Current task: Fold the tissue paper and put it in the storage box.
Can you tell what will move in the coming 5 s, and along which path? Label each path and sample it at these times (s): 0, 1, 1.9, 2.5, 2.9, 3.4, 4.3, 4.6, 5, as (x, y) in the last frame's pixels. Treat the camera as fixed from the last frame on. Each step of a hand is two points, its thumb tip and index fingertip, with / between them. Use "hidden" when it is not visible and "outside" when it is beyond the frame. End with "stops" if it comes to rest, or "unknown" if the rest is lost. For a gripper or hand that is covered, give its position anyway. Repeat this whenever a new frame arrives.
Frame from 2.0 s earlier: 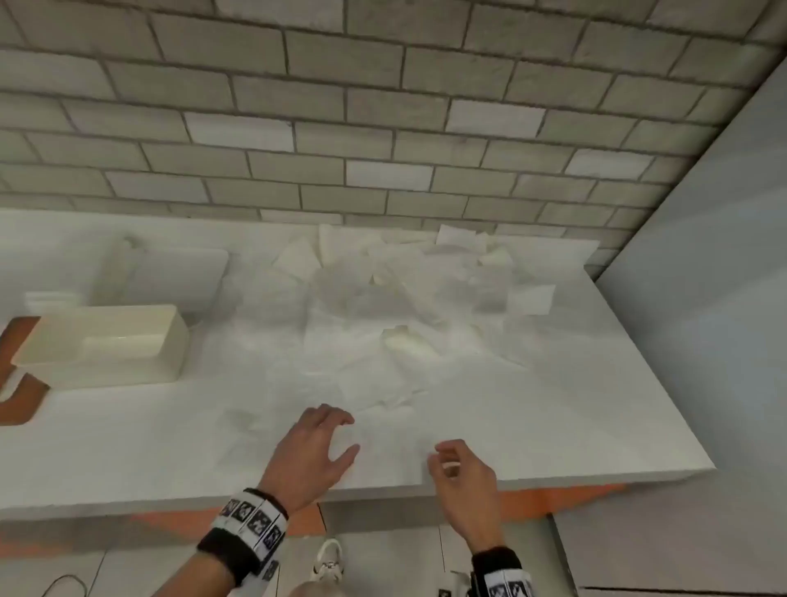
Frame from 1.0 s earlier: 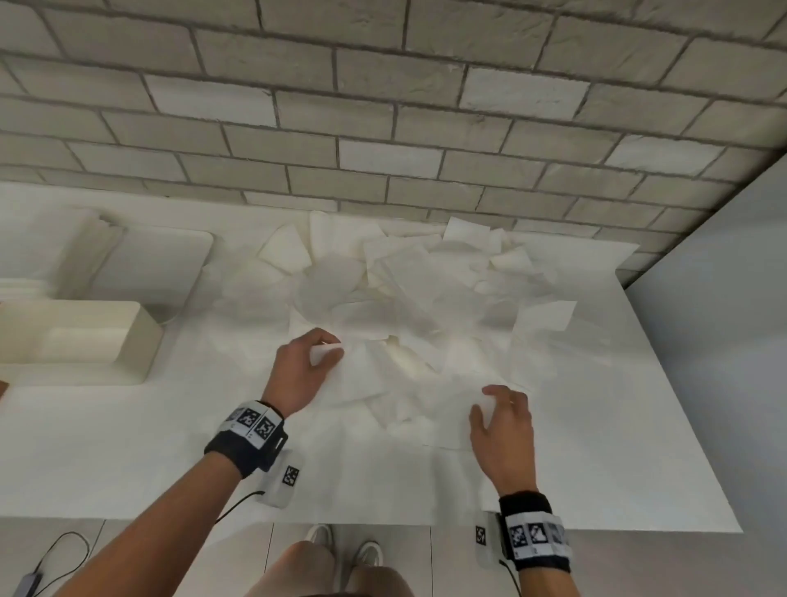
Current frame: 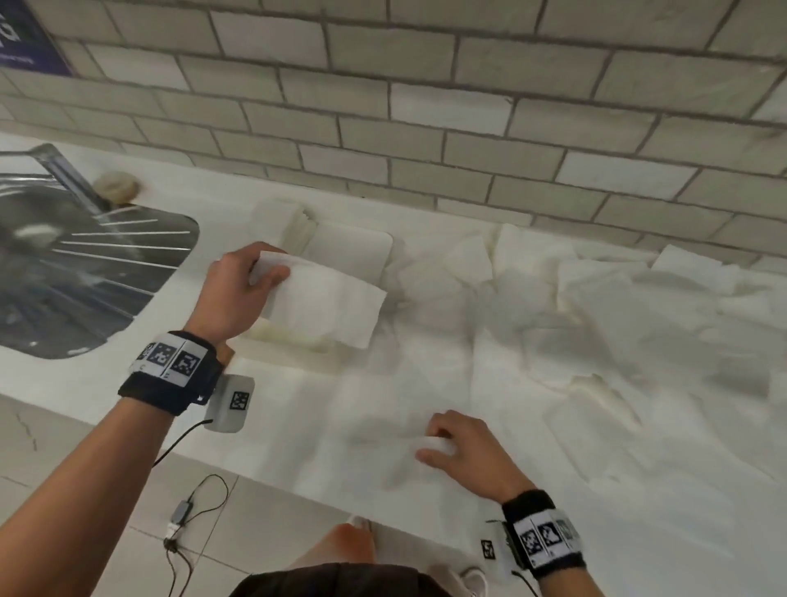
white tissue sheet: (320, 303) (286, 277) (279, 324) (279, 324) (279, 324) hidden hidden hidden hidden
white tissue sheet: hidden hidden hidden (465, 397) (362, 349) (165, 268) (84, 227) (23, 177) (66, 186)
white tissue sheet: hidden hidden hidden (568, 407) (505, 375) (278, 294) (263, 316) (221, 303) hidden
left hand: (283, 271)/(283, 266) (269, 270)/(266, 259) (433, 398)/(420, 389) (445, 384)/(440, 383) (351, 313)/(344, 325) (236, 303)/(258, 309) (171, 251)/(174, 221) (148, 218)/(152, 199) (147, 199)/(144, 183)
right hand: (416, 453)/(434, 448) (333, 275)/(348, 240) (517, 418)/(513, 402) (580, 418)/(591, 407) (496, 347)/(511, 347) (331, 269)/(329, 270) (321, 314)/(306, 311) (234, 262)/(244, 244) (243, 256)/(261, 242)

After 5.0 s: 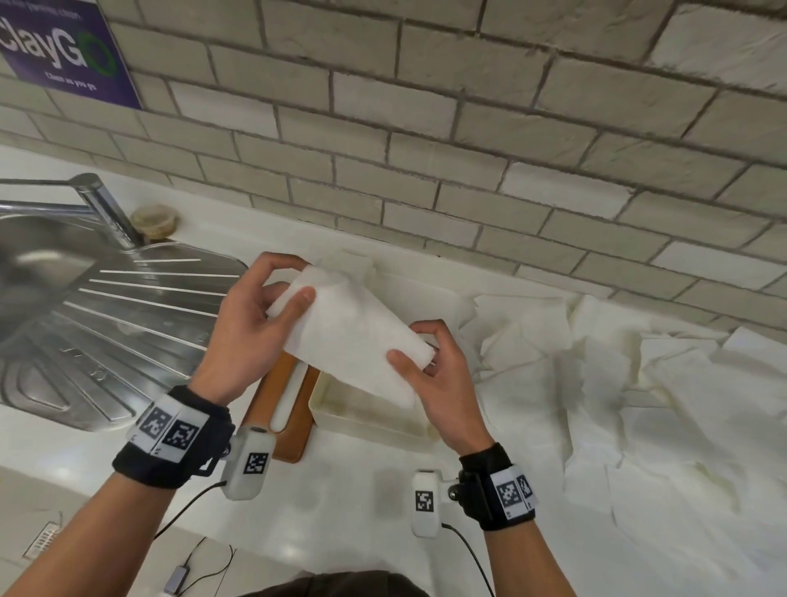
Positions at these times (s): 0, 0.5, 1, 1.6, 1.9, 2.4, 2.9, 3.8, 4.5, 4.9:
white tissue sheet: (354, 335) (382, 392) (421, 406) (421, 406) (421, 406) (421, 406) hidden hidden hidden hidden
white tissue sheet: hidden hidden (511, 353) (590, 426) (606, 424) (541, 382) (482, 381) (323, 359) (203, 357) (274, 372)
white tissue sheet: hidden hidden hidden hidden hidden (690, 418) (536, 395) (382, 380) (353, 382) (364, 402)
left hand: (310, 291)/(307, 272) (344, 375)/(358, 350) (388, 387)/(387, 378) (556, 425)/(532, 339) (570, 367)/(564, 375) (520, 343)/(513, 350) (502, 330)/(493, 354) (377, 345)/(369, 340) (236, 337)/(243, 316) (328, 353)/(340, 357)
right hand: (394, 350)/(409, 332) (430, 400)/(411, 394) (484, 392)/(513, 367) (581, 387)/(575, 376) (619, 378)/(622, 401) (634, 401)/(632, 397) (503, 352)/(501, 341) (386, 344)/(397, 334) (415, 383)/(404, 369) (400, 358)/(399, 345)

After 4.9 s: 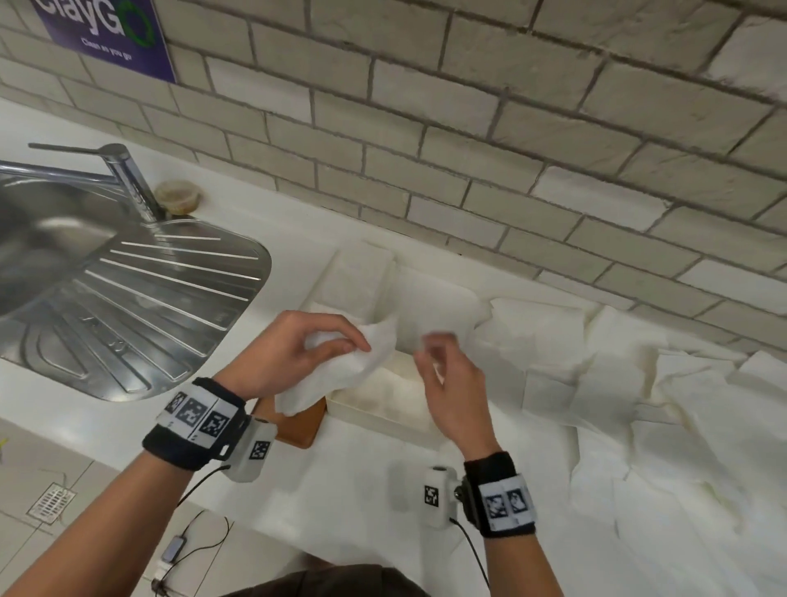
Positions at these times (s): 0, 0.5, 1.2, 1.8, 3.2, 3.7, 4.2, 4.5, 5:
white tissue sheet: (338, 367) (412, 384) (450, 411) (450, 411) hidden hidden hidden hidden hidden
white tissue sheet: hidden hidden hidden (487, 413) (539, 466) (609, 487) (484, 424) (483, 401) (389, 335)
white tissue sheet: hidden hidden hidden hidden hidden (486, 453) (425, 391) (392, 367) (280, 314)
left hand: (354, 345)/(366, 350) (375, 361)/(382, 361) (387, 387)/(391, 388) (471, 442)/(474, 430) (493, 476)/(527, 377) (501, 443)/(509, 426) (430, 375)/(417, 369) (375, 351)/(357, 355) (280, 295)/(272, 290)
right hand: (421, 355)/(421, 342) (450, 380)/(445, 372) (477, 424)/(497, 408) (487, 439)/(503, 436) (540, 476)/(525, 464) (570, 463)/(585, 459) (510, 424)/(493, 422) (497, 407)/(504, 402) (436, 330)/(473, 297)

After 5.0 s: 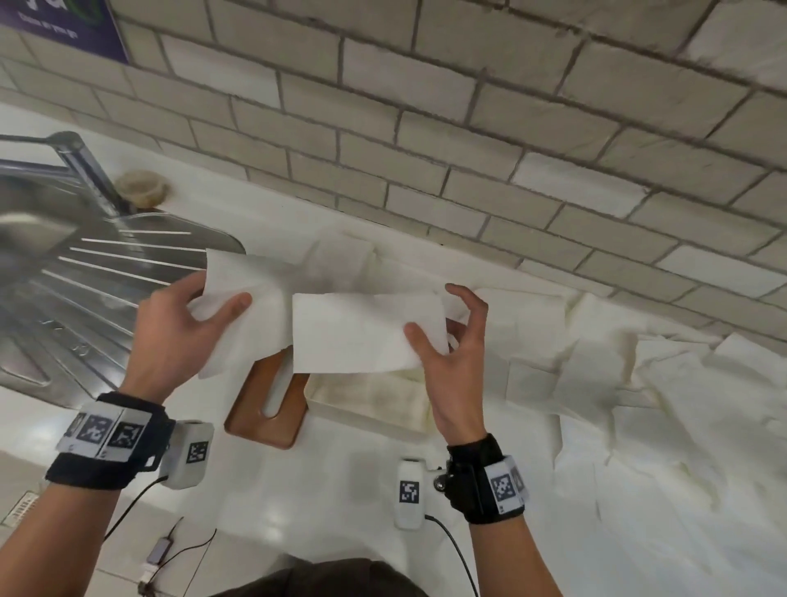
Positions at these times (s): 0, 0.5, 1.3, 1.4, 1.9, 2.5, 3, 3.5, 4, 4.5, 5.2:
white tissue sheet: (366, 332) (361, 390) (365, 389) (364, 391) hidden hidden hidden hidden hidden hidden hidden
white tissue sheet: (250, 314) (295, 336) (319, 323) (327, 328) (365, 365) (365, 383) (373, 395) hidden hidden hidden hidden
white tissue sheet: hidden (285, 281) (317, 266) (326, 270) (368, 314) (340, 302) (365, 341) (385, 382) (396, 407) (396, 407) hidden
white tissue sheet: hidden hidden hidden hidden hidden hidden hidden hidden hidden (451, 475) (366, 372)
left hand: (249, 294)/(240, 289) (291, 306)/(275, 310) (311, 291)/(291, 306) (317, 294)/(295, 307) (360, 324)/(348, 327) (310, 268)/(309, 276) (359, 314)/(351, 321) (351, 355)/(335, 353) (356, 380)/(353, 362) (465, 513)/(466, 438) (341, 389)/(338, 356)
right hand: (415, 326)/(452, 290) (407, 395)/(399, 384) (398, 398)/(399, 392) (401, 398)/(401, 394) (380, 359)/(389, 348) (393, 375)/(390, 365) (395, 380)/(396, 314) (419, 381)/(441, 365) (480, 435)/(491, 421) (468, 498)/(482, 490) (435, 388)/(419, 377)

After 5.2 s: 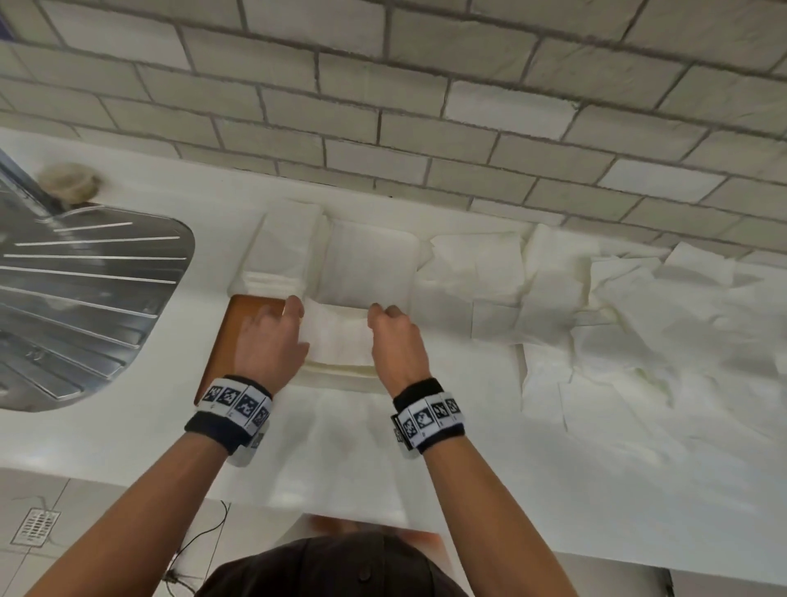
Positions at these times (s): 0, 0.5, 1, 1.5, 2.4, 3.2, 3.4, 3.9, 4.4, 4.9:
white tissue sheet: (336, 335) (315, 349) stops
white tissue sheet: hidden hidden (577, 389) (588, 376) (579, 361) (602, 415) (594, 409) (556, 374) (538, 366) (509, 363)
white tissue sheet: hidden hidden (596, 405) (599, 410) (642, 393) (590, 415) (580, 409) (534, 374) (514, 367) hidden
white tissue sheet: hidden hidden hidden hidden hidden hidden hidden (603, 368) (612, 371) (524, 363)
left hand: (303, 349)/(294, 318) (409, 369)/(405, 360) (559, 435)/(559, 436) (611, 386)/(600, 393) (591, 351)/(584, 345) (589, 345)/(589, 364) (580, 343)/(583, 355) (544, 351)/(537, 346) (520, 340)/(524, 333) (487, 305)/(470, 299)
right hand: (395, 334)/(378, 326) (497, 362)/(495, 361) (632, 428)/(622, 404) (643, 412)/(617, 405) (704, 400)/(689, 381) (636, 372)/(626, 383) (624, 367)/(619, 374) (603, 360)/(582, 319) (601, 357)/(606, 351) (529, 322)/(533, 313)

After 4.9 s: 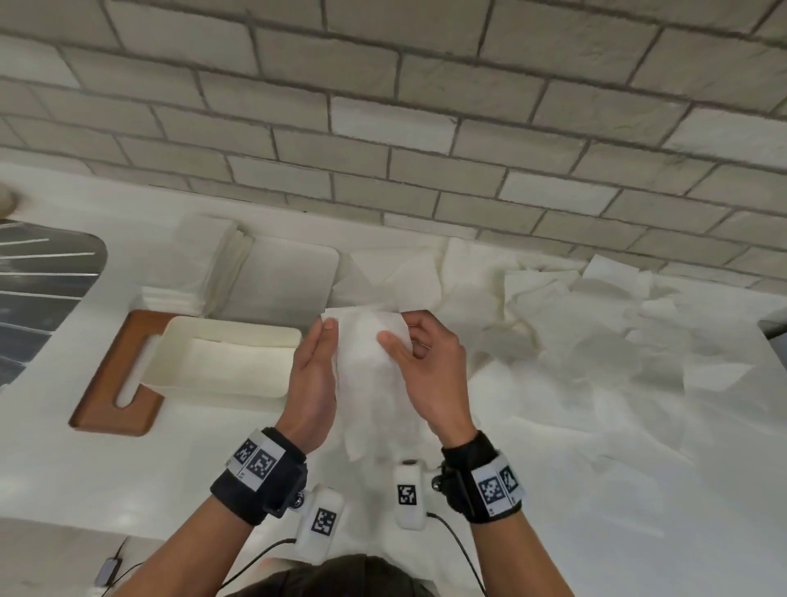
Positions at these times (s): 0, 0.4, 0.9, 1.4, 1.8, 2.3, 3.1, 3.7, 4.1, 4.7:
white tissue sheet: (357, 375) (262, 341) (198, 342) (230, 365) (230, 365) (230, 365) (230, 365) (230, 365) (230, 365) hidden
white tissue sheet: (373, 375) (269, 344) (201, 343) (230, 365) (230, 365) (230, 365) (230, 365) (230, 365) hidden hidden
white tissue sheet: hidden hidden hidden hidden (446, 387) (472, 393) (378, 422) (384, 422) (298, 345) (238, 364)
left hand: (332, 316)/(337, 311) (263, 317)/(271, 302) (164, 328)/(144, 306) (231, 364)/(225, 343) (398, 402)/(386, 402) (438, 388)/(431, 382) (358, 435)/(360, 456) (366, 411)/(367, 420) (278, 306)/(263, 280) (197, 370)/(185, 320)
right hand: (383, 333)/(391, 324) (295, 306)/(327, 288) (261, 350)/(286, 328) (357, 360)/(368, 347) (477, 391)/(498, 388) (498, 404)/(506, 360) (359, 445)/(395, 414) (365, 432)/(422, 428) (300, 398)/(329, 377) (268, 353)/(298, 335)

